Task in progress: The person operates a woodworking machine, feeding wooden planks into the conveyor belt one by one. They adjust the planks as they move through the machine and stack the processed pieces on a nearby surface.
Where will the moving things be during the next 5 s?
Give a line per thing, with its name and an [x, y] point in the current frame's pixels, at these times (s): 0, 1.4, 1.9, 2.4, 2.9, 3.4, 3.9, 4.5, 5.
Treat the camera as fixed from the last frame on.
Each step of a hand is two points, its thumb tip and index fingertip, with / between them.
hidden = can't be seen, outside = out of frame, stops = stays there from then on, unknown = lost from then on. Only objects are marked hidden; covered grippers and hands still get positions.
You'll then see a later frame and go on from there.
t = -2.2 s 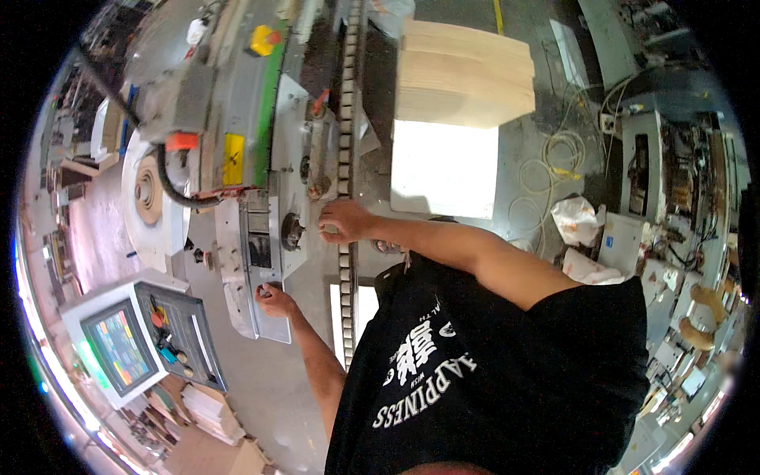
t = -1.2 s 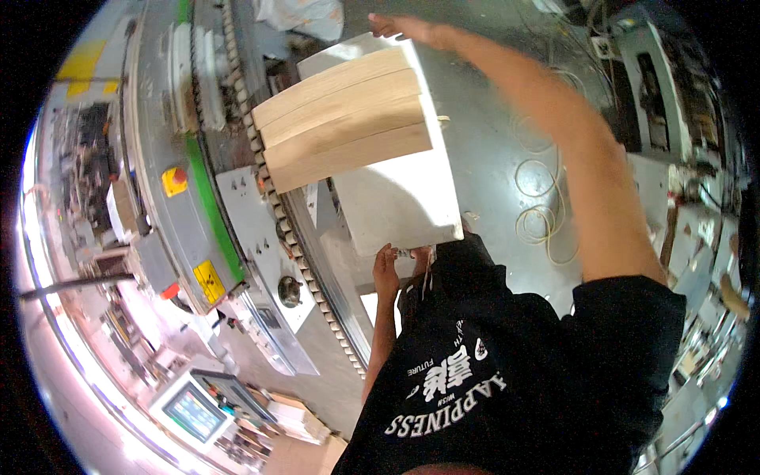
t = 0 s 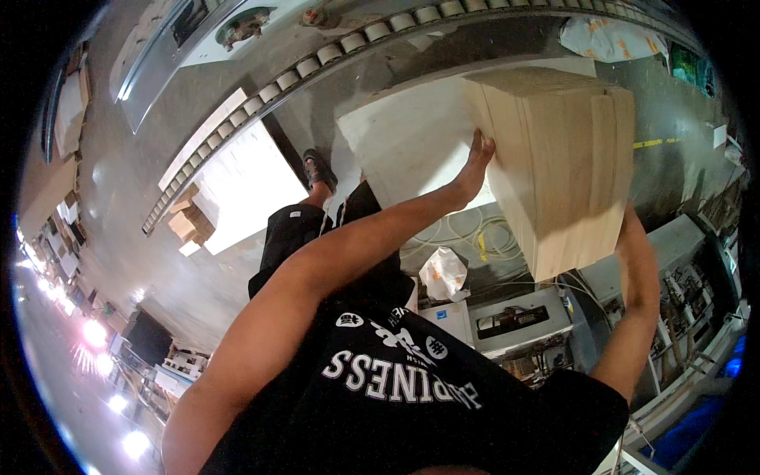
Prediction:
large stack of wooden planks: [564, 172] [493, 176] stops
narrow stack of wooden planks: [511, 172] [430, 201] [430, 201] [430, 201] [417, 142] [424, 142] [386, 137] [379, 132] [376, 183]
wooden plank: hidden hidden [435, 196] [435, 196] [421, 141] [429, 143] [389, 141] [382, 136] [383, 192]
left hand: [489, 139]/[476, 130] [350, 110]/[361, 100] [373, 182]/[371, 95] [356, 76]/[381, 59] [369, 85]/[388, 66] [386, 64]/[397, 60] [359, 68]/[372, 63] [335, 67]/[351, 64] [342, 199]/[355, 155]
right hand: [590, 166]/[580, 147] [572, 272]/[555, 247] [437, 265]/[490, 281] [462, 270]/[480, 240] [458, 207]/[455, 182] [445, 201]/[456, 179] [441, 203]/[432, 181] [406, 180]/[426, 168] [406, 195]/[422, 179]

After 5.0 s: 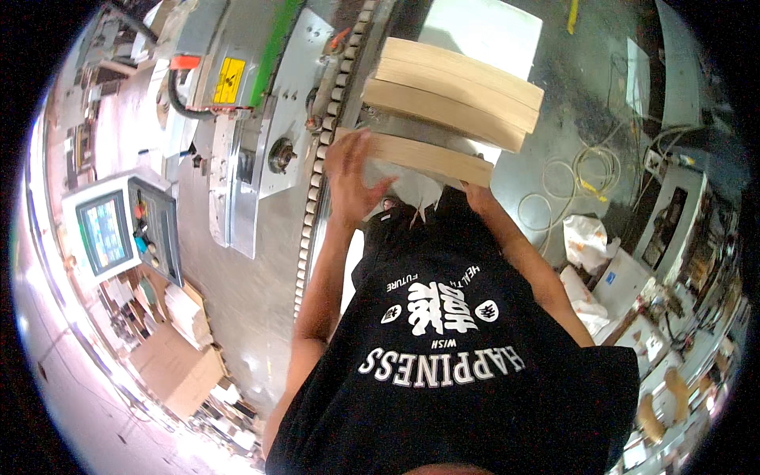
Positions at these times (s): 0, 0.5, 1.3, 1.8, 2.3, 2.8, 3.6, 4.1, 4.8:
wooden plank: [416, 154] [380, 148] [233, 170] [230, 169] [230, 145] [238, 131] hidden hidden hidden
wooden plank: hidden hidden hidden hidden hidden hidden [408, 133] [262, 175] [246, 163]
left hand: [388, 169]/[366, 135] [380, 158]/[373, 127] [250, 170]/[236, 170] [248, 202]/[243, 193] [258, 171]/[252, 156] [254, 147]/[252, 128] [290, 181]/[283, 173] [274, 188]/[257, 176] [258, 194]/[250, 188]
right hand: [461, 168]/[465, 153] [491, 170]/[487, 163] [287, 165]/[292, 157] [239, 169]/[247, 157] [240, 134]/[249, 128] [276, 187]/[274, 176] [430, 155]/[425, 124] [272, 174]/[253, 159] [235, 176]/[245, 163]

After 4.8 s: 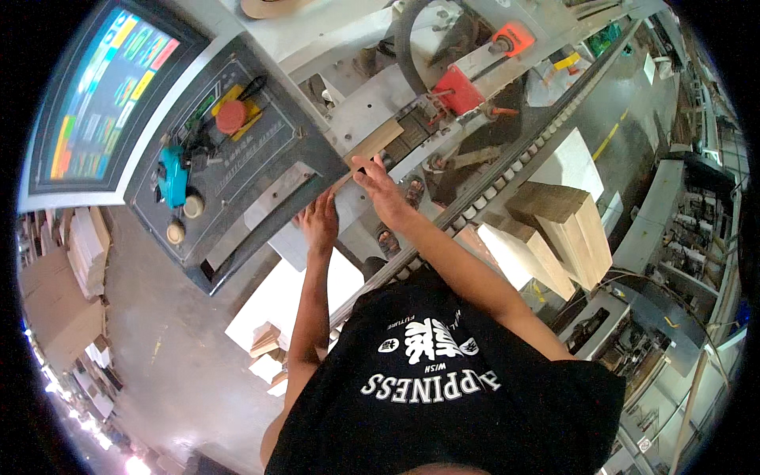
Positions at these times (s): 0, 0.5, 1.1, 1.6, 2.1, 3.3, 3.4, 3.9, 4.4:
wooden plank: [355, 159] [371, 147] [381, 134] [402, 114] hidden hidden hidden hidden hidden
wooden plank: hidden hidden hidden hidden [540, 251] [369, 160] [360, 153] [355, 160] [381, 140]
left hand: [333, 199]/[327, 186] [335, 197]/[343, 180] [356, 175]/[367, 152] [395, 131]/[395, 117] [393, 179]/[390, 173] [356, 181]/[338, 162] [351, 177]/[330, 161] [320, 213]/[323, 198] [350, 185]/[357, 166]
right hand: [359, 175]/[354, 159] [382, 156]/[373, 144] [403, 134]/[395, 127] [447, 237]/[451, 209] [537, 272]/[551, 253] [385, 203]/[385, 181] [374, 185]/[375, 166] [362, 177]/[360, 156] [397, 146]/[393, 134]

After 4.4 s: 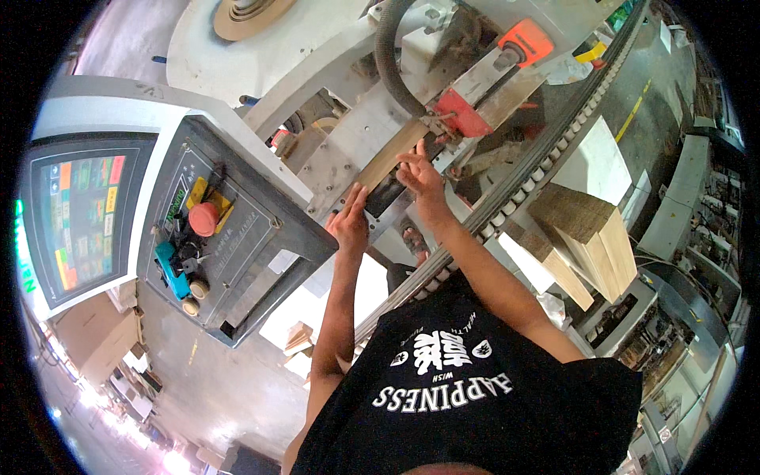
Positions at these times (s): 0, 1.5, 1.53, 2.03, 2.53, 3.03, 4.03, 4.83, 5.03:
wooden plank: hidden [555, 264] [549, 267] [384, 205] [358, 184] [363, 182] [394, 144] hidden hidden
left hand: [360, 208]/[365, 188] [509, 269]/[524, 251] [514, 269]/[530, 250] [371, 231]/[357, 216] [343, 215]/[332, 206] [335, 234]/[334, 218] [380, 179]/[384, 159] [402, 198]/[398, 192] [419, 220]/[417, 212]
right hand: [402, 173]/[398, 154] [550, 274]/[560, 253] [545, 272]/[554, 251] [479, 256]/[483, 228] [370, 216]/[370, 185] [368, 213]/[367, 177] [395, 221]/[392, 185] [550, 280]/[571, 260] [555, 275]/[572, 255]

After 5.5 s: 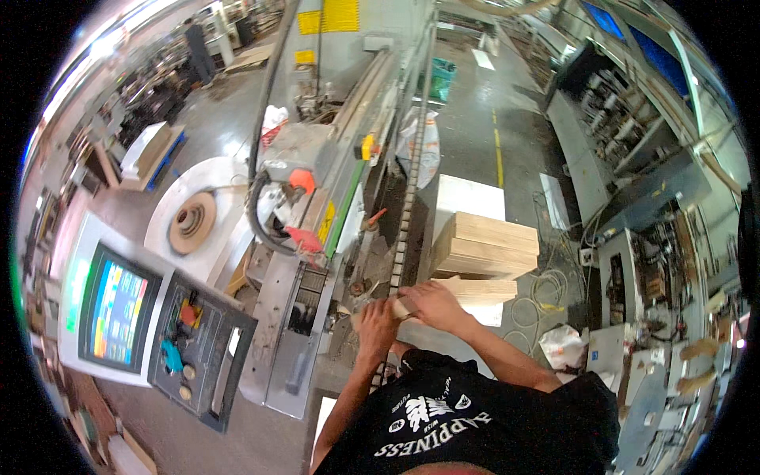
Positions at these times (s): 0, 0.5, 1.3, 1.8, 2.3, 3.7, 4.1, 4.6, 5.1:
wooden plank: [398, 308] [307, 341] [290, 323] [299, 295] [306, 272] hidden hidden hidden hidden
wooden plank: hidden hidden hidden hidden hidden [317, 336] [296, 321] [290, 326] [298, 300]
left hand: [399, 320]/[390, 297] [310, 359]/[292, 352] [292, 364]/[286, 354] [301, 327]/[297, 310] [305, 284]/[304, 277] [317, 361]/[300, 352] [295, 345]/[286, 339] [289, 370]/[284, 360] [298, 339]/[294, 324]
right hand: [413, 313]/[403, 290] [368, 338]/[357, 317] [295, 329]/[291, 313] [306, 291]/[302, 281] [366, 325]/[352, 309] [403, 324]/[396, 304] [335, 333]/[330, 320] [297, 329]/[294, 323] [304, 296]/[302, 292]

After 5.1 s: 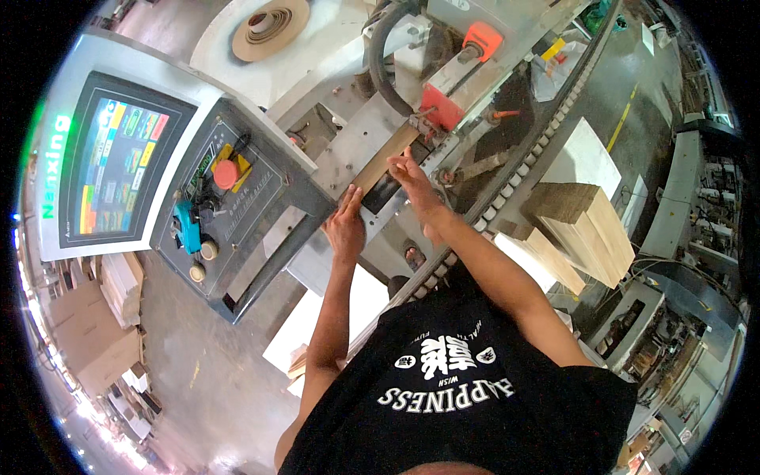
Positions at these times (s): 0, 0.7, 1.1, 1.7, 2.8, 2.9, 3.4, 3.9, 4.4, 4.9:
wooden plank: [379, 165] [400, 139] hidden hidden hidden hidden hidden hidden hidden hidden
wooden plank: hidden hidden hidden hidden hidden hidden [550, 254] [429, 216] [367, 176] [366, 178]
left hand: [357, 208]/[360, 189] [395, 160]/[393, 143] [368, 234]/[364, 231] [383, 347]/[384, 345] [374, 317]/[374, 312] [402, 300]/[404, 295] [526, 274]/[543, 246] [404, 230]/[398, 208] [360, 199]/[351, 189] [345, 221]/[346, 205]
right hand: [394, 169]/[388, 157] [379, 206]/[380, 185] [363, 232]/[358, 213] [352, 304]/[340, 293] [525, 261]/[534, 223] [552, 270]/[569, 232] [557, 267]/[563, 256] [459, 252]/[464, 224] [367, 198]/[363, 187] [368, 200]/[358, 186]

